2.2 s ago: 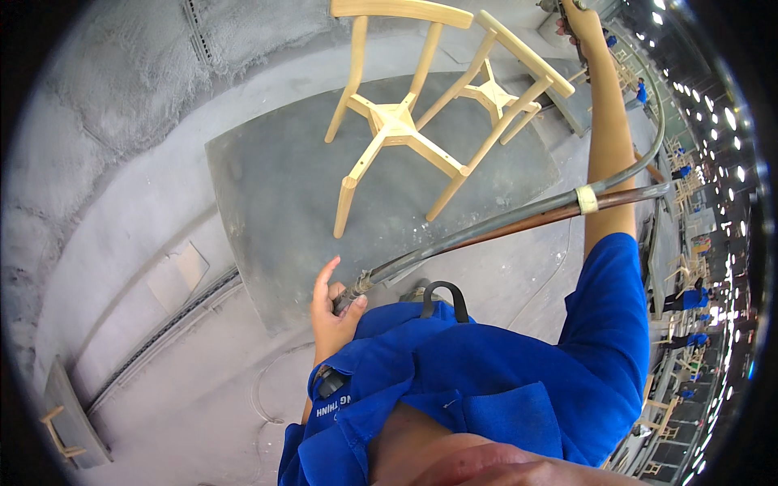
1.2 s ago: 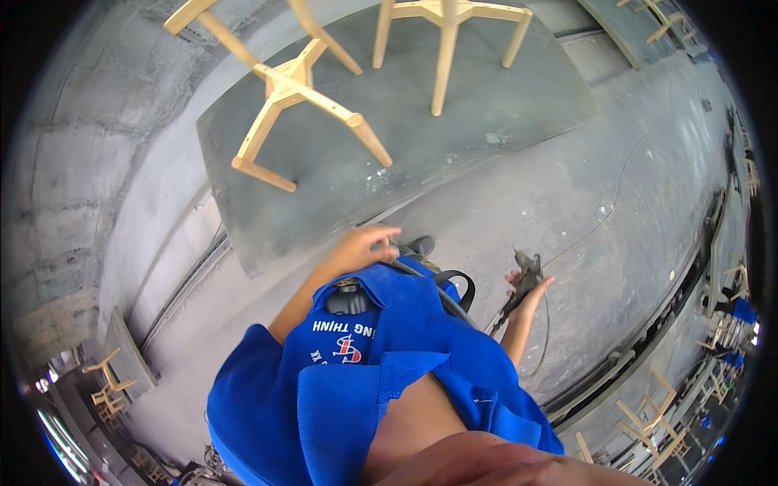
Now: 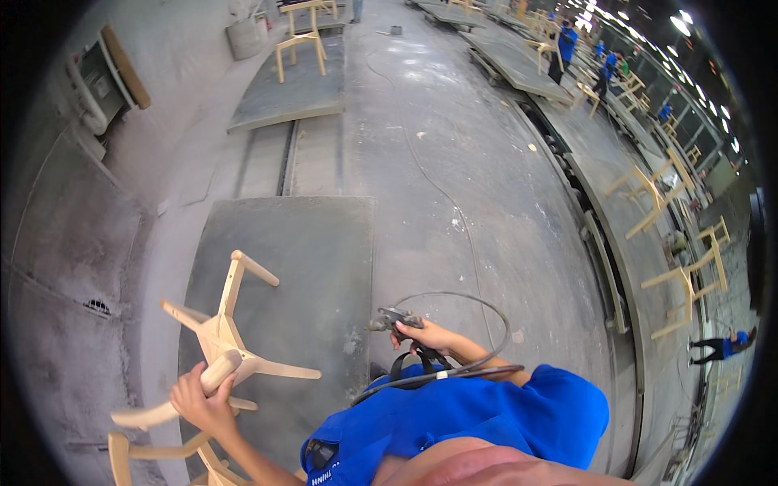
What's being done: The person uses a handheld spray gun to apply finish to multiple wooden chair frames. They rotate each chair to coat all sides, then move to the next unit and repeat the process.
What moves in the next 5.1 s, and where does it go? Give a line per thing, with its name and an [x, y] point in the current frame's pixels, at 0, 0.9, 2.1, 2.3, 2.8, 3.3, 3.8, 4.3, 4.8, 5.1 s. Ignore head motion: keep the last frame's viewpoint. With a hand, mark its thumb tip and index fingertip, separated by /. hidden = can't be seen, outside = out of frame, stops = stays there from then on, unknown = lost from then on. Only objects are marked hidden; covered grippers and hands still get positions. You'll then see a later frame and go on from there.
metal spray gun: [396, 321] [366, 244] [389, 297] [352, 328] [275, 362] [319, 360] [268, 315] [259, 364] [275, 327] [258, 346]
wooden chair frame: [222, 344] [255, 335] [220, 342] [209, 347] [204, 376] [195, 369] [181, 342] stops
grey and brown hose bundle: [432, 377] [418, 318] [438, 367] [423, 383] [357, 429] [393, 425] [349, 404] [361, 401] stops
left hand: [235, 373]/[200, 366] [259, 342]/[228, 360] [299, 389]/[292, 403] [312, 392]/[307, 404] [279, 395]/[274, 403] [265, 395]/[262, 403] [259, 396]/[254, 402] [255, 394]/[251, 400] stops
right hand: [397, 322]/[391, 331] [371, 222]/[363, 253] [386, 284]/[388, 306] [342, 316]/[351, 334] [274, 340]/[273, 365] [320, 344]/[319, 368] [274, 312]/[271, 327] [264, 368]/[263, 359] [293, 336]/[279, 333] [276, 340]/[266, 352]

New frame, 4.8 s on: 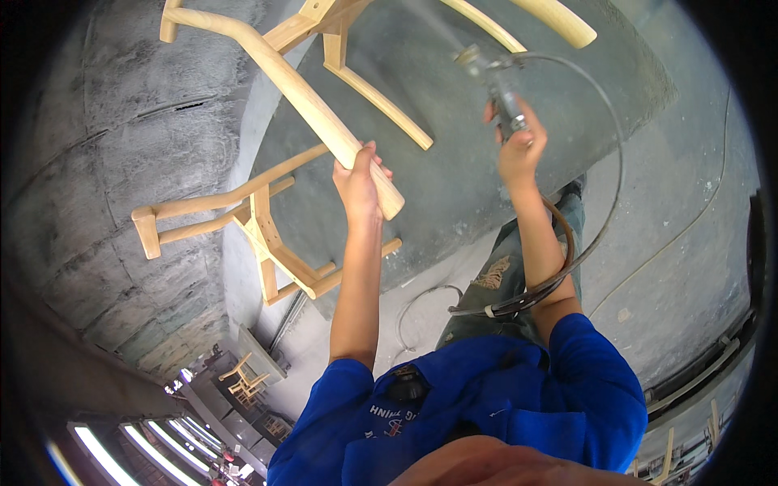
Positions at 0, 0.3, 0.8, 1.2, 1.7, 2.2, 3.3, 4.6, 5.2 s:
metal spray gun: [498, 85] [440, 89] [437, 99] outside [128, 194] hidden [692, 265] [647, 11] hidden
wooden chair frame: [326, 12] [322, 14] [250, 34] [267, 59] [283, 71] [299, 64] [420, 89] [483, 17] [483, 17]
grey and brown hose bundle: [496, 310] [498, 313] [472, 385] [473, 395] [437, 419] [557, 384] [626, 427] [657, 220] [718, 267]
left hand: [372, 143]/[362, 141] [373, 144]/[363, 144] [413, 174]/[400, 175] [451, 198]/[436, 198] [462, 205]/[446, 201] [465, 209]/[450, 209] [507, 238]/[494, 241] [525, 347]/[523, 356] [571, 343]/[561, 357]
right hand: [519, 134]/[493, 93] [485, 112]/[446, 103] [492, 147]/[449, 105] outside [139, 249]/[153, 142] unknown

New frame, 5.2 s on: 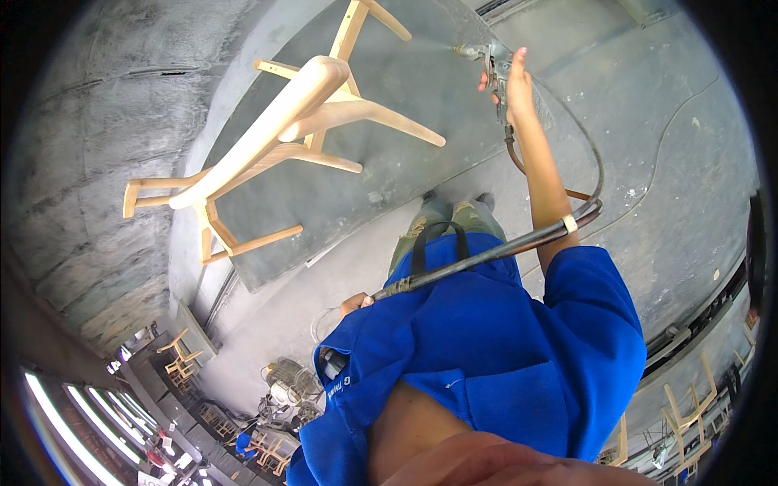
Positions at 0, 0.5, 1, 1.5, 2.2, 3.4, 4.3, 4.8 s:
metal spray gun: [496, 68] [497, 109] [513, 157] [529, 176] [432, 206] [389, 234] [395, 221] [270, 342]
grey and brown hose bundle: [492, 254] [504, 268] [512, 285] [496, 305] [393, 321] [354, 349] [379, 316] [328, 384]
left hand: [368, 294]/[369, 307] [383, 297]/[378, 313] [393, 293]/[388, 310] [388, 294]/[380, 309] [305, 322]/[311, 332] [293, 295]/[295, 310] [301, 304]/[304, 317] [296, 296]/[305, 306]
right hand: [525, 49]/[485, 63] [519, 89]/[492, 111] [535, 142]/[505, 159] [574, 173]/[509, 173] [421, 209]/[438, 203] [383, 235]/[391, 237] [402, 219]/[393, 222] [264, 365]/[276, 324]

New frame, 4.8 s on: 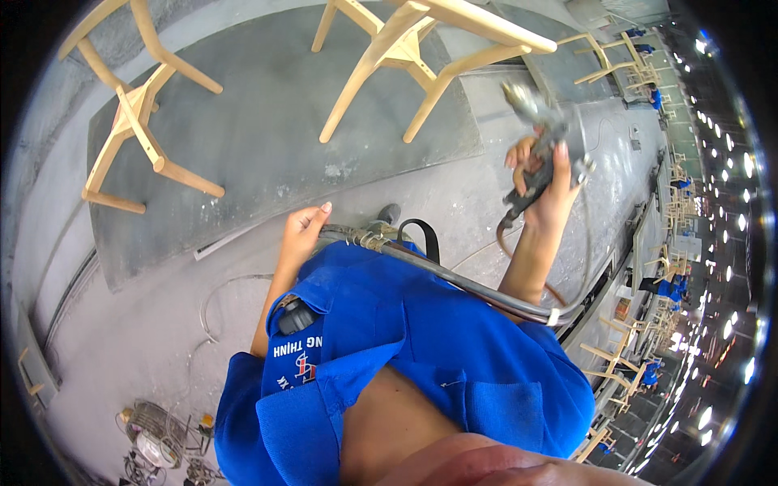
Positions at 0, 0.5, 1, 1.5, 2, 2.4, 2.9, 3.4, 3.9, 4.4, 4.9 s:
metal spray gun: [545, 131] [629, 124] [559, 214] [507, 206] [570, 135] [593, 142] [527, 129] [474, 149] [455, 120] [611, 148] [471, 118]
wooden chair frame: [399, 44] [399, 44] [399, 44] [413, 56] [430, 56] [405, 47] stops
grey and brown hose bundle: [462, 282] [470, 282] [423, 262] [467, 241] [528, 198] [579, 168] [478, 202] [434, 213] [416, 224] [467, 225] [425, 208]
left hand: [326, 203]/[320, 230] [337, 196]/[337, 219] [355, 24]/[337, 11] [368, 52]/[351, 27] [533, 74]/[519, 29] [444, 116]/[434, 112] [395, 203]/[388, 204] [375, 230]/[366, 241] [340, 229]/[333, 233] [389, 181]/[376, 184] [339, 185]/[326, 192]
right hand: [563, 141]/[533, 125] [620, 121]/[612, 122] [567, 214]/[552, 204] [538, 211]/[490, 207] [594, 152]/[558, 128] [626, 173]/[579, 142] [548, 130]/[519, 124] [474, 140]/[467, 153] [454, 127]/[462, 124] [597, 150]/[609, 150] [468, 114]/[461, 122]

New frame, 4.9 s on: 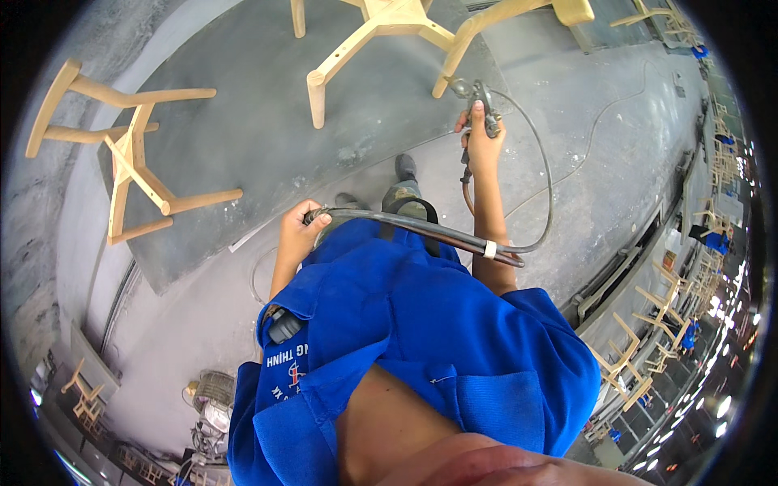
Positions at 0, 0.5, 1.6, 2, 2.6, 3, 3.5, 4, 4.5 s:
metal spray gun: [479, 107] [411, 142] [405, 124] [480, 195] [505, 169] [514, 117] [575, 84] [531, 96] [506, 46]
wooden chair frame: [394, 12] [394, 12] [394, 12] [392, 13] [360, 54] [325, 121] [359, 24] stops
grey and brown hose bundle: [425, 228] [415, 215] [403, 215] [432, 241] [468, 217] [495, 176] [558, 149] [504, 156] [519, 136]
left hand: [331, 214]/[322, 218] [352, 224]/[340, 230] [354, 221]/[344, 225] [335, 60]/[305, 58] [327, 130]/[317, 150] [345, 208]/[360, 219] [417, 57]/[418, 71] [411, 165]/[407, 193] [420, 149]/[426, 178]
right hand: [474, 103]/[468, 111] [423, 123]/[407, 137] [432, 117]/[401, 117] [507, 192]/[477, 190] [529, 159]/[499, 163] [534, 105]/[507, 116] [603, 82]/[565, 73] [542, 84]/[525, 94] [522, 43]/[501, 43]

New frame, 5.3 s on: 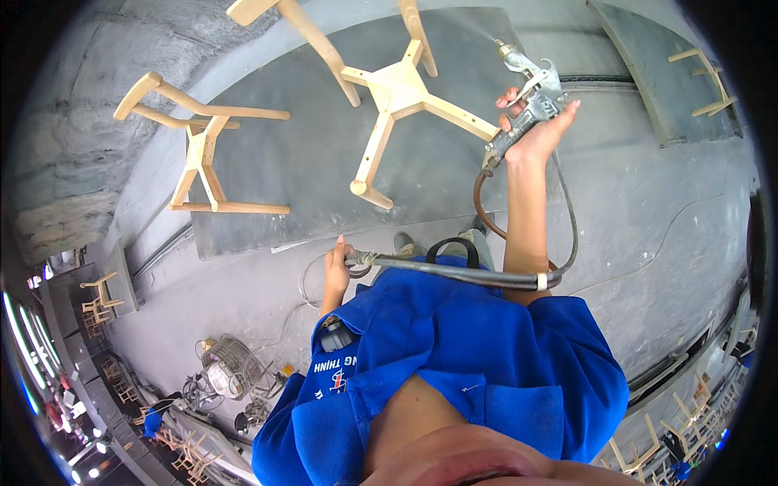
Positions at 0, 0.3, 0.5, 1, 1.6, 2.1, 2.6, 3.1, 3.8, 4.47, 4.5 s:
metal spray gun: [532, 95] [440, 111] [453, 156] [449, 179] [439, 193] [484, 214] [532, 251] [552, 236] [453, 249] [414, 261] [412, 257]
grey and brown hose bundle: [456, 273] [405, 282] [396, 287] [420, 285] [413, 279] [440, 323] [472, 329] [469, 359] [405, 318] [375, 314] [374, 311]
left hand: [335, 236]/[349, 260] [302, 256]/[316, 274] [296, 264]/[311, 282] [351, 272]/[348, 294] [324, 263]/[328, 286] [363, 258]/[361, 278] [373, 265]/[368, 289] [376, 282]/[378, 306] [307, 285]/[313, 307] [281, 280]/[287, 301] [277, 278]/[283, 299]
right hand: [579, 105]/[526, 83] [483, 107]/[433, 106] [486, 155]/[448, 153] [477, 185]/[444, 173] [457, 181]/[438, 188] [476, 221]/[483, 208] [535, 246]/[528, 250] [543, 239]/[554, 218] [454, 231]/[455, 224] [417, 254]/[415, 257] [405, 251]/[409, 252]

